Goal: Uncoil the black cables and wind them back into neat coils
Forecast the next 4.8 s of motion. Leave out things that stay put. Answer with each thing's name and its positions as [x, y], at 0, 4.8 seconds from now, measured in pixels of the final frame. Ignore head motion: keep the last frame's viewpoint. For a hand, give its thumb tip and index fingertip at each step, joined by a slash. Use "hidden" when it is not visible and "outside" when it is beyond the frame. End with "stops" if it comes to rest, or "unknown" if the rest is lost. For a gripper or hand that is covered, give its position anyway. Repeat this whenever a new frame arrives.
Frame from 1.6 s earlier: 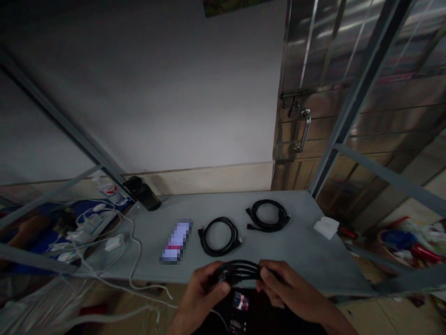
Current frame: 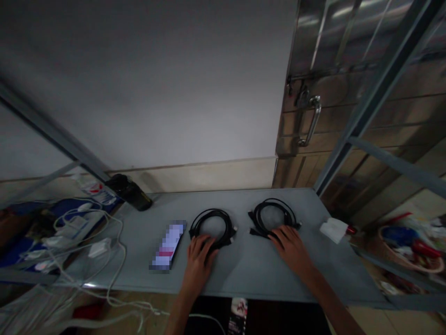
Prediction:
black cable: [212, 227] [210, 237]
black cable: [273, 217] [251, 295]
left hand: [214, 250]/[215, 239] [231, 313]/[223, 295]
right hand: [271, 235]/[270, 233] outside/[263, 314]

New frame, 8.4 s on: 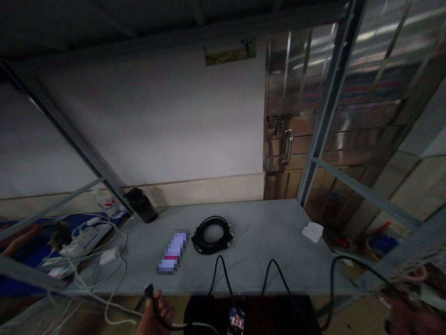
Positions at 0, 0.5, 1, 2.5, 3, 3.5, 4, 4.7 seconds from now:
black cable: [212, 235] [212, 235] [212, 235] [224, 237] [254, 237] stops
black cable: hidden hidden hidden [224, 240] [254, 239] [252, 240] stops
black cable: [270, 274] [248, 295] [249, 276] [224, 235] [254, 234] [252, 235] stops
left hand: [155, 297]/[158, 298] [228, 292]/[237, 286] [236, 270]/[238, 260] [214, 233]/[207, 225] [245, 232]/[240, 224] [243, 237]/[240, 223] [241, 234]/[239, 224] [241, 229]/[239, 225]

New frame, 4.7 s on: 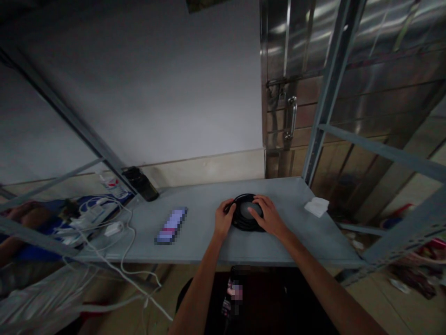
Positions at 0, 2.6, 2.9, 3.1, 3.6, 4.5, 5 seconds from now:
black cable: [246, 212] [247, 209] [248, 209] [250, 208] [260, 194] [265, 190] [244, 200]
black cable: [246, 215] [236, 205] stops
black cable: [246, 210] [248, 207] [248, 208] [250, 207] [261, 193] [266, 189] [245, 198]
left hand: [236, 203]/[234, 200] [206, 187]/[210, 187] [203, 188]/[207, 188] [205, 187]/[209, 187] [204, 188]/[208, 188] [210, 188]/[214, 189] [233, 209]/[234, 208]
right hand: [250, 209]/[251, 203] [259, 178]/[270, 190] [235, 233]/[240, 215] [237, 230]/[242, 216] [248, 206]/[254, 199] [255, 201]/[256, 192] [238, 214]/[233, 204]

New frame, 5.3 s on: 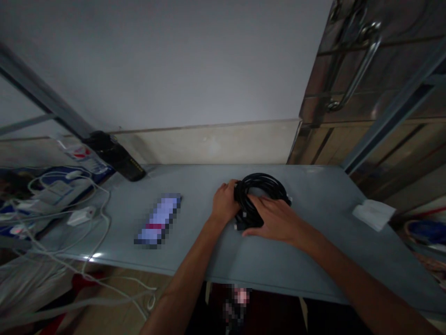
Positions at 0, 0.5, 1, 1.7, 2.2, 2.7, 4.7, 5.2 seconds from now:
black cable: [262, 197] [267, 191] [284, 180] [285, 184] stops
black cable: [262, 201] [273, 195] [293, 184] hidden hidden hidden hidden hidden
black cable: [262, 195] [266, 188] [284, 178] [283, 171] hidden hidden [252, 218] [231, 293]
left hand: [238, 195]/[240, 184] [238, 186]/[239, 183] [225, 179]/[225, 179] [226, 181]/[226, 180] [226, 181]/[226, 179] [259, 258]/[256, 224] [101, 215]/[122, 226] unknown
right hand: [244, 234]/[246, 198] [258, 212]/[258, 198] [271, 197]/[275, 184] [287, 171]/[287, 177] unknown

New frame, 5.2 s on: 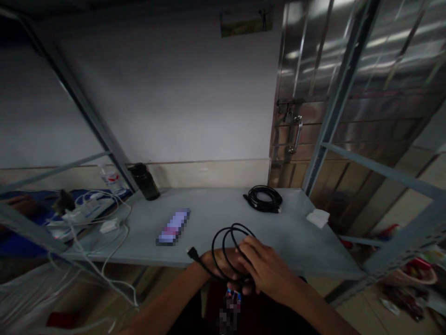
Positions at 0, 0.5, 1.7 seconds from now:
black cable: [229, 251] [226, 256] [224, 216]
right hand: [243, 257]/[239, 256] [234, 283]/[238, 262] [246, 224]/[234, 225]

